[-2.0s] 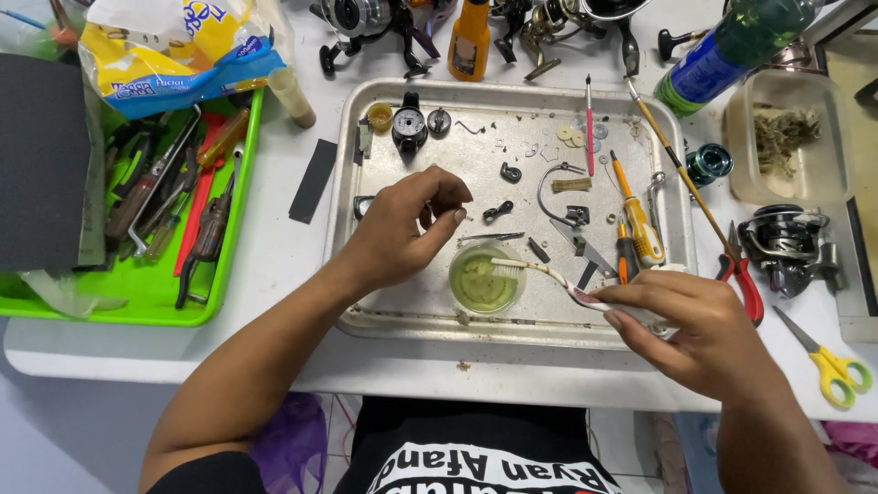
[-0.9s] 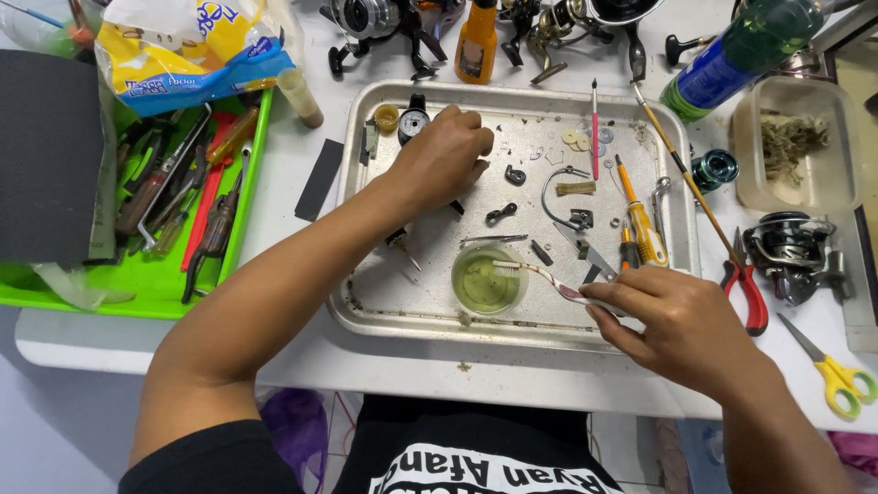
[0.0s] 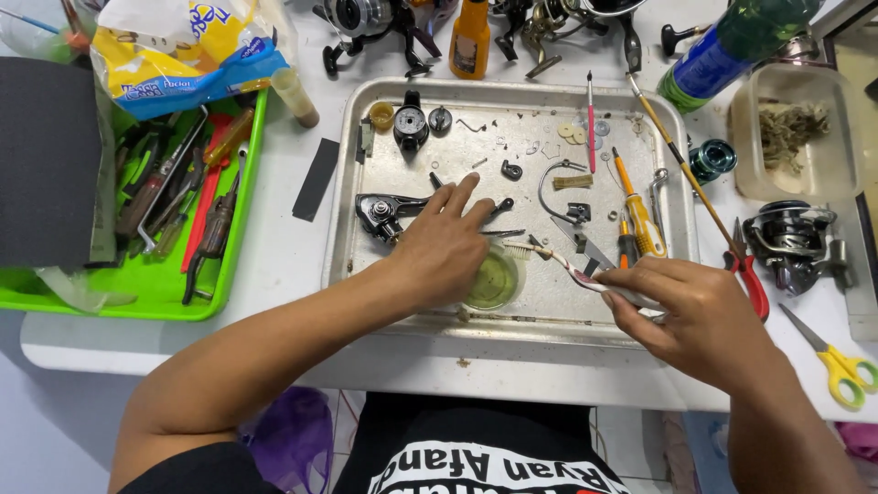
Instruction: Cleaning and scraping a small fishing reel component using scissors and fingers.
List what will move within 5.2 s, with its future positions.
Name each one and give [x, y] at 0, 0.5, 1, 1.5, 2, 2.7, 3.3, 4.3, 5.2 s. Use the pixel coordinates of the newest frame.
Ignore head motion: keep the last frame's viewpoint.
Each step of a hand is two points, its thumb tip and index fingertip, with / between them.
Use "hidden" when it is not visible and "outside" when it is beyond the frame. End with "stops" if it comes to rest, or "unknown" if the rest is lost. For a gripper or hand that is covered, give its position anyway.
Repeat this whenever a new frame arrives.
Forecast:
white and red toothbrush: [579, 276] [569, 261] [504, 237] [509, 234] [564, 266] [528, 300] [540, 292] [530, 295] [541, 271]
left hand: [467, 263]/[455, 280] [480, 282]/[477, 280] [495, 289]/[493, 288] [482, 280]/[490, 276] [474, 270]/[472, 271] [488, 270]/[482, 271] [481, 262]/[474, 259] [483, 270]/[476, 268] [487, 274]/[483, 268]
right hand: [609, 299]/[598, 284] [605, 278]/[592, 288] [500, 276]/[499, 272] [511, 279]/[505, 282] [591, 294]/[572, 269] [537, 328]/[545, 304] [550, 310]/[559, 299] [538, 309]/[567, 319] [577, 267]/[545, 268]

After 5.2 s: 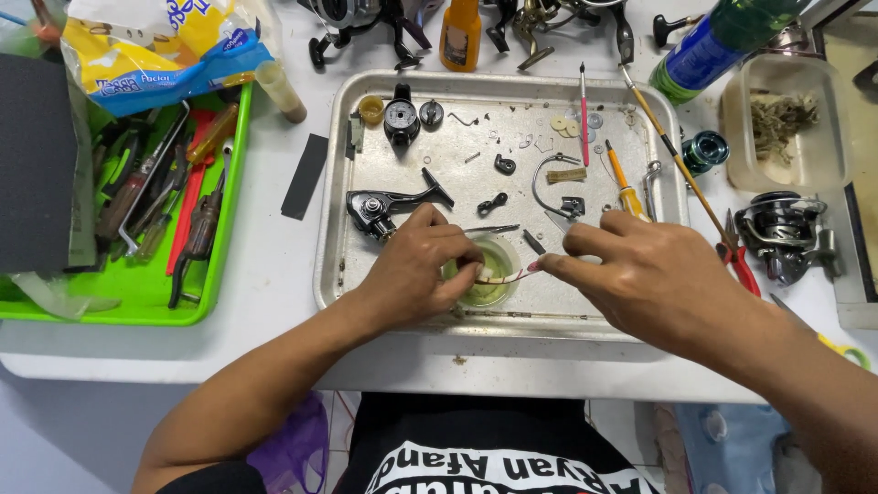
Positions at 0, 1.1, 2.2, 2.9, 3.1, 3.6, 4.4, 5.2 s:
white and red toothbrush: [538, 266] [538, 282] [588, 249] [512, 228] [515, 228] [555, 272] [545, 285] [533, 266]
left hand: [483, 270]/[479, 264] [483, 266]/[482, 264] [475, 270]/[484, 258] [498, 281]/[497, 272] [498, 276]/[499, 270] [472, 261]/[468, 252] [485, 265]/[470, 270] [481, 267]/[480, 260]
right hand: [574, 262]/[542, 263] [591, 297]/[554, 276] [621, 267]/[595, 251] [512, 276]/[511, 283] [511, 275]/[514, 281] [579, 289]/[569, 274] [560, 303]/[573, 295] [551, 271]/[544, 263]

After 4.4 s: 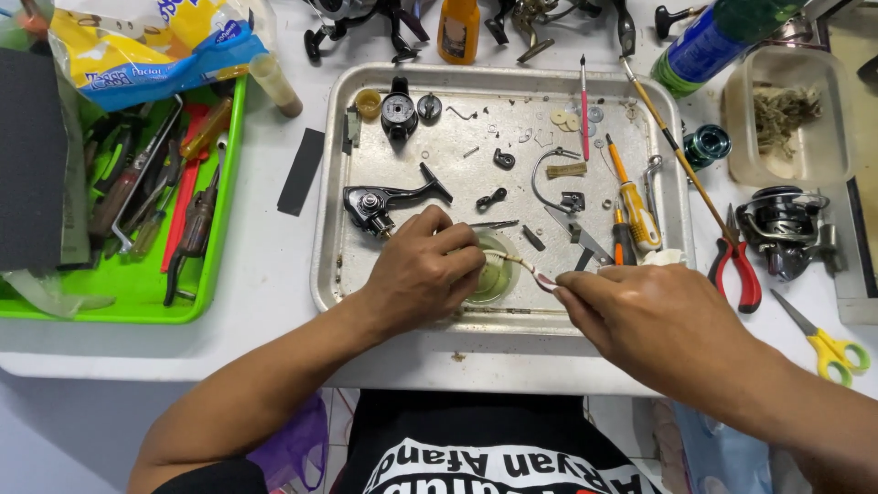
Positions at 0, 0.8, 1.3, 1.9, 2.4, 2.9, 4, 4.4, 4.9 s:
white and red toothbrush: [545, 281] [533, 262] [543, 261] [547, 279] [548, 273] [542, 271] [551, 268] [548, 274] [571, 281]
left hand: [484, 261]/[469, 266] [480, 263]/[480, 256] [482, 271]/[482, 260] [488, 260]/[473, 266] [481, 258]/[474, 259] [481, 261]/[478, 260] [481, 261]/[477, 251] [479, 255]/[475, 250] [464, 234]/[460, 234]
right hand: [560, 299]/[573, 291] [551, 267]/[544, 259] [562, 270]/[550, 259] [558, 297]/[556, 279] [559, 288]/[566, 274] [556, 279]/[557, 275] [566, 276]/[571, 273] [569, 280]/[554, 271] [593, 299]/[572, 281]

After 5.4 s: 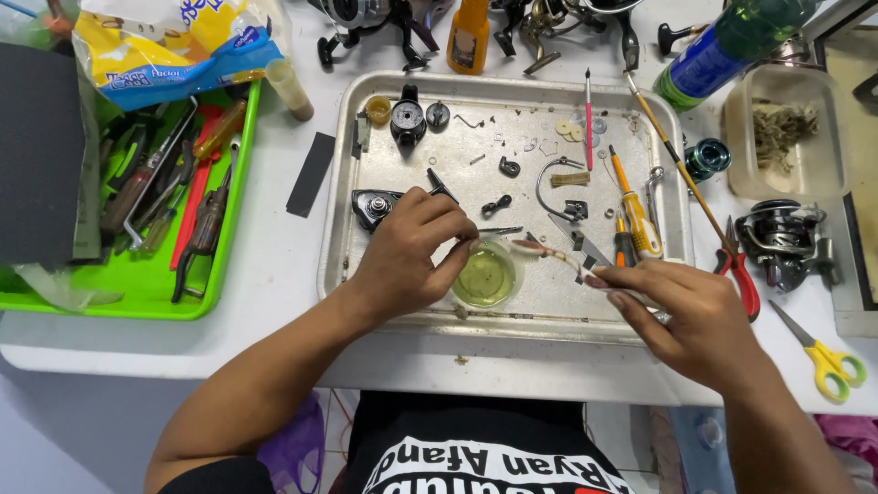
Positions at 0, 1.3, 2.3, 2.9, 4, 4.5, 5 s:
white and red toothbrush: [593, 280] [564, 296] stops
thin bent metal reel part: hidden [490, 234] hidden hidden [461, 216] [465, 220] [497, 225]
bundle of brass wire bristles: [569, 178] [569, 178] [569, 178] [569, 178] [569, 178] [562, 177] [555, 197]
left hand: [475, 244]/[472, 239] [479, 234]/[485, 233] [483, 259]/[487, 253] [475, 245]/[481, 230] [454, 210]/[457, 209] [459, 217]/[457, 215] [489, 220]/[489, 219]
right hand: [610, 299]/[598, 276] [500, 244]/[497, 236] [562, 143]/[552, 132] [554, 153]/[553, 145] [586, 161]/[589, 146] [565, 187]/[564, 172] [555, 193]/[552, 175]

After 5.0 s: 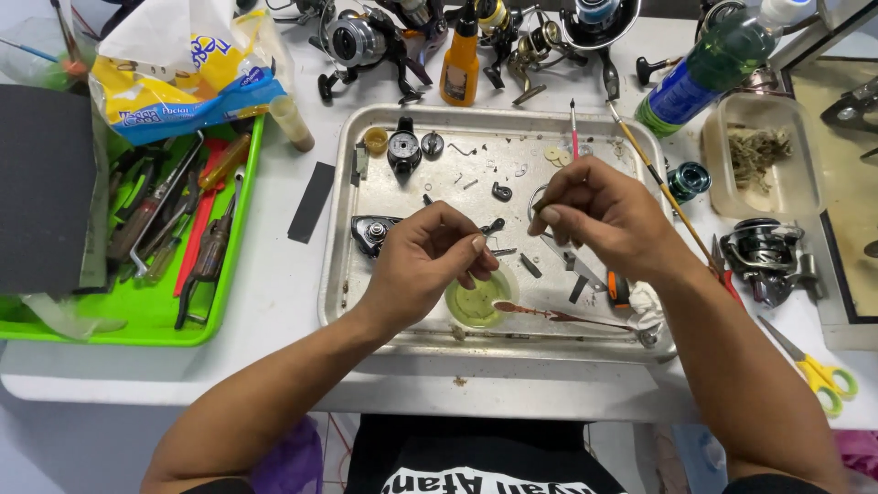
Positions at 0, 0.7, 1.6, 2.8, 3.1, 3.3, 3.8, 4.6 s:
thin bent metal reel part: [491, 247] [506, 246] stops
bundle of brass wire bristles: [546, 220] hidden hidden hidden hidden hidden hidden [562, 251]
left hand: [483, 243]/[483, 242] [501, 240]/[504, 236] [496, 237]/[500, 233] [506, 250]/[512, 245] [503, 246]/[511, 243] [504, 248]/[512, 240] [508, 254]/[512, 255] [504, 247]/[507, 251]
right hand: [546, 215]/[542, 199] [515, 249]/[514, 236] [513, 243]/[515, 231] [509, 247]/[515, 235] [509, 243]/[515, 233] [538, 230]/[540, 222] [514, 254]/[519, 240] [515, 245]/[524, 236]

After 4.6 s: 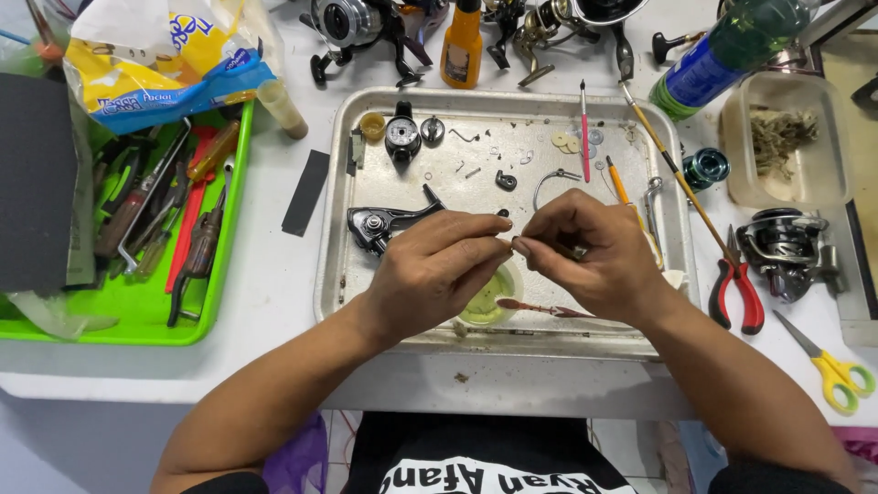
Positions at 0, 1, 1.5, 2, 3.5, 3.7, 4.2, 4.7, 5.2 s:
bundle of brass wire bristles: [569, 250] [566, 245] [559, 240] [573, 215] hidden [577, 229] hidden hidden hidden
left hand: [507, 246]/[510, 250] [504, 246]/[507, 251] [505, 247]/[505, 251] [506, 245]/[506, 249] [518, 265]/[517, 266] [517, 262]/[515, 263] [514, 266]/[517, 268] [513, 257]/[513, 261] [501, 244]/[504, 237]
right hand: [519, 242]/[529, 233] [522, 243]/[528, 231] [519, 237]/[524, 226] [536, 211]/[540, 204] [530, 252]/[527, 238] [537, 239]/[535, 225] [524, 267]/[524, 250] [518, 256]/[519, 241] [519, 245]/[524, 235]

